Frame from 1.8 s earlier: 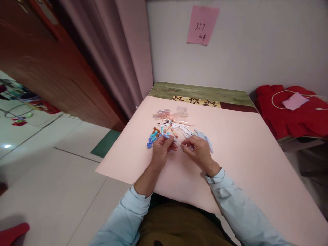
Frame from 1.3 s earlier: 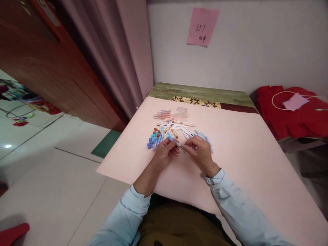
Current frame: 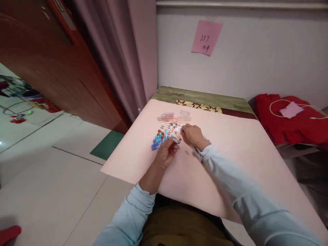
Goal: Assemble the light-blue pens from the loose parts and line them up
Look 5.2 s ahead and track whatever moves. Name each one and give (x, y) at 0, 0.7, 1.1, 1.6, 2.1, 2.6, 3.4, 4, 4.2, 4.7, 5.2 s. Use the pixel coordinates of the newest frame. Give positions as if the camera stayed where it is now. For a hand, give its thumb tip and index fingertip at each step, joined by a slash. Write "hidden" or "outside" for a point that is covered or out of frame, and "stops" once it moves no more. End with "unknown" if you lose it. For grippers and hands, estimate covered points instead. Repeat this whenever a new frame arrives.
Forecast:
light-blue patterned pen barrel: (173, 139) (176, 141) (176, 141) (174, 140) (173, 139) (175, 139) (179, 141) (179, 142) (179, 143) (181, 144) (179, 142)
left hand: (173, 137)/(175, 141) (176, 139)/(177, 141) (179, 141)/(179, 143) (175, 139)/(175, 141) (174, 138)/(174, 140) (175, 138)/(175, 140) (183, 143)/(182, 143) (184, 144)/(184, 146) (184, 145)/(183, 145) (185, 147)/(184, 144) (180, 143)/(180, 141)
right hand: (183, 132)/(184, 132) (183, 145)/(185, 142) (182, 147)/(184, 144) (185, 138)/(185, 140) (180, 131)/(179, 132) (187, 135)/(186, 135) (189, 147)/(188, 148) (185, 151)/(188, 148) (186, 150)/(186, 148) (188, 150)/(188, 149) (219, 143)/(219, 146)

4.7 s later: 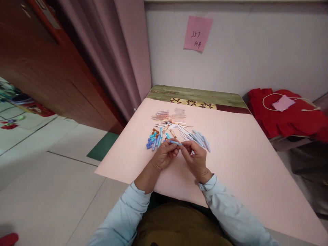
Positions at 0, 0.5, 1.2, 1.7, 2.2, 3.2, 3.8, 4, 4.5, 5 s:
plain pale-blue pen grip section: hidden (206, 142) (208, 138) (188, 142) (188, 146) (201, 144) (192, 143) (191, 144) (193, 151) (192, 154)
left hand: (178, 145)/(178, 142) (173, 141)/(173, 139) (174, 142)/(174, 140) (171, 140)/(171, 139) (172, 140)/(171, 139) (175, 142)/(174, 140) (173, 139)/(174, 140) (173, 139)/(174, 140) (173, 139)/(175, 139) (170, 138)/(172, 138)
right hand: (181, 147)/(181, 146) (212, 139)/(212, 142) (210, 145)/(211, 146) (191, 143)/(189, 141) (191, 148)/(189, 145) (208, 145)/(209, 147) (189, 144)/(192, 145) (191, 145)/(191, 145) (187, 151)/(189, 156) (195, 155)/(193, 159)

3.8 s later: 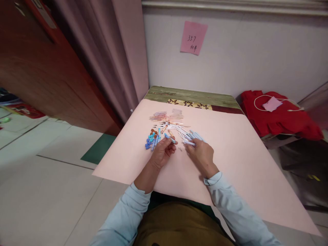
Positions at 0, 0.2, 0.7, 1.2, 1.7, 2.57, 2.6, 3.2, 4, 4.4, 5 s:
plain pale-blue pen grip section: (190, 143) (189, 143) (191, 150) (191, 153) (189, 152) (188, 149) (188, 149) (192, 153) stops
left hand: (172, 139)/(173, 140) (172, 139)/(172, 140) (172, 139)/(174, 138) (169, 138)/(171, 138) (169, 137)/(171, 137) (173, 140)/(175, 139) (174, 140)/(175, 139) (176, 141)/(176, 141) (180, 145)/(179, 144) stops
right hand: (187, 144)/(190, 145) (189, 144)/(189, 145) (186, 150)/(188, 155) (193, 154)/(192, 157) (193, 153)/(191, 160) (187, 149)/(187, 148) (188, 148)/(188, 147) (188, 152)/(188, 149) (187, 153)/(189, 153) (186, 153)/(187, 147) (187, 152)/(189, 153)

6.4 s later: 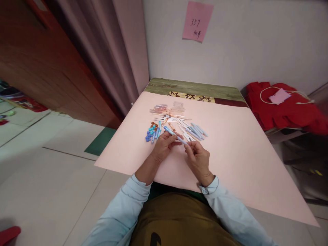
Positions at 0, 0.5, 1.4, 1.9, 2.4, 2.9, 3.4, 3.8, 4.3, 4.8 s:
light-blue patterned pen barrel: (170, 131) (170, 131) (173, 133) (173, 134) (173, 134) (174, 134) (174, 134) (175, 134) stops
left hand: (177, 136)/(178, 135) (178, 136)/(178, 135) (179, 137)/(180, 137) (179, 138)/(180, 137) (177, 135)/(178, 136) (179, 137)/(179, 137) (180, 138)/(180, 139) (181, 139)/(179, 140) (152, 133)/(149, 133) (148, 142)/(149, 140)
right hand: (186, 146)/(187, 146) (183, 147)/(187, 142) (187, 146)/(183, 151) (185, 147)/(183, 153) (183, 148)/(185, 148) (185, 148)/(183, 151) (182, 148)/(184, 148) (181, 149)/(183, 148) (186, 147)/(186, 146) (184, 148)/(185, 147)

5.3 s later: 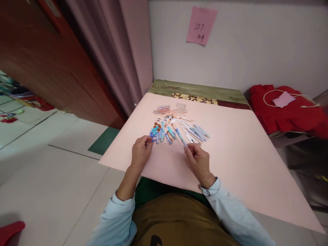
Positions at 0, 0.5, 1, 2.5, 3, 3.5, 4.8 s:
light-blue patterned pen barrel: (179, 135) (178, 135) (178, 135) (171, 146) (171, 146) (172, 147) (177, 140)
plain pale-blue pen grip section: (185, 144) (183, 144) (183, 144) (184, 153) (184, 154) (184, 156) (188, 150)
blue pen topper: (153, 139) (152, 139) (151, 137) (163, 142) (163, 141) (165, 143) (171, 135)
left hand: (152, 143)/(153, 141) (152, 142)/(153, 140) (151, 140)/(153, 139) (161, 141)/(164, 136) (161, 141)/(162, 134) (164, 143)/(165, 139) (157, 140)/(160, 136)
right hand: (186, 149)/(186, 148) (186, 149)/(186, 149) (186, 149)/(186, 148) (183, 153)/(182, 152) (181, 153)/(181, 150) (181, 152)/(181, 152) (187, 148)/(186, 146)

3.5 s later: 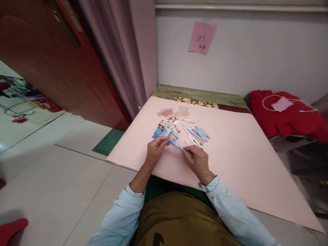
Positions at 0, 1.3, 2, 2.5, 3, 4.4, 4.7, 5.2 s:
light-blue patterned pen barrel: (176, 144) (181, 138) (251, 123) (246, 124) (244, 125) (242, 122) stops
plain pale-blue pen grip section: (187, 152) (191, 146) (253, 133) (248, 132) stops
blue pen topper: (170, 140) (175, 132) (250, 117) (245, 118) (243, 119) (240, 116) stops
left hand: (168, 141)/(169, 138) (162, 138)/(164, 135) (164, 137)/(164, 136) (164, 138)/(164, 138) (164, 137)/(165, 138) (145, 134)/(144, 134) (158, 138)/(157, 136) (163, 142)/(158, 133)
right hand: (184, 150)/(184, 150) (189, 146)/(189, 145) (251, 132)/(251, 134) (246, 132)/(247, 134) (245, 132)/(248, 134) (193, 149)/(191, 146) (193, 149)/(191, 147) (194, 147)/(193, 145)

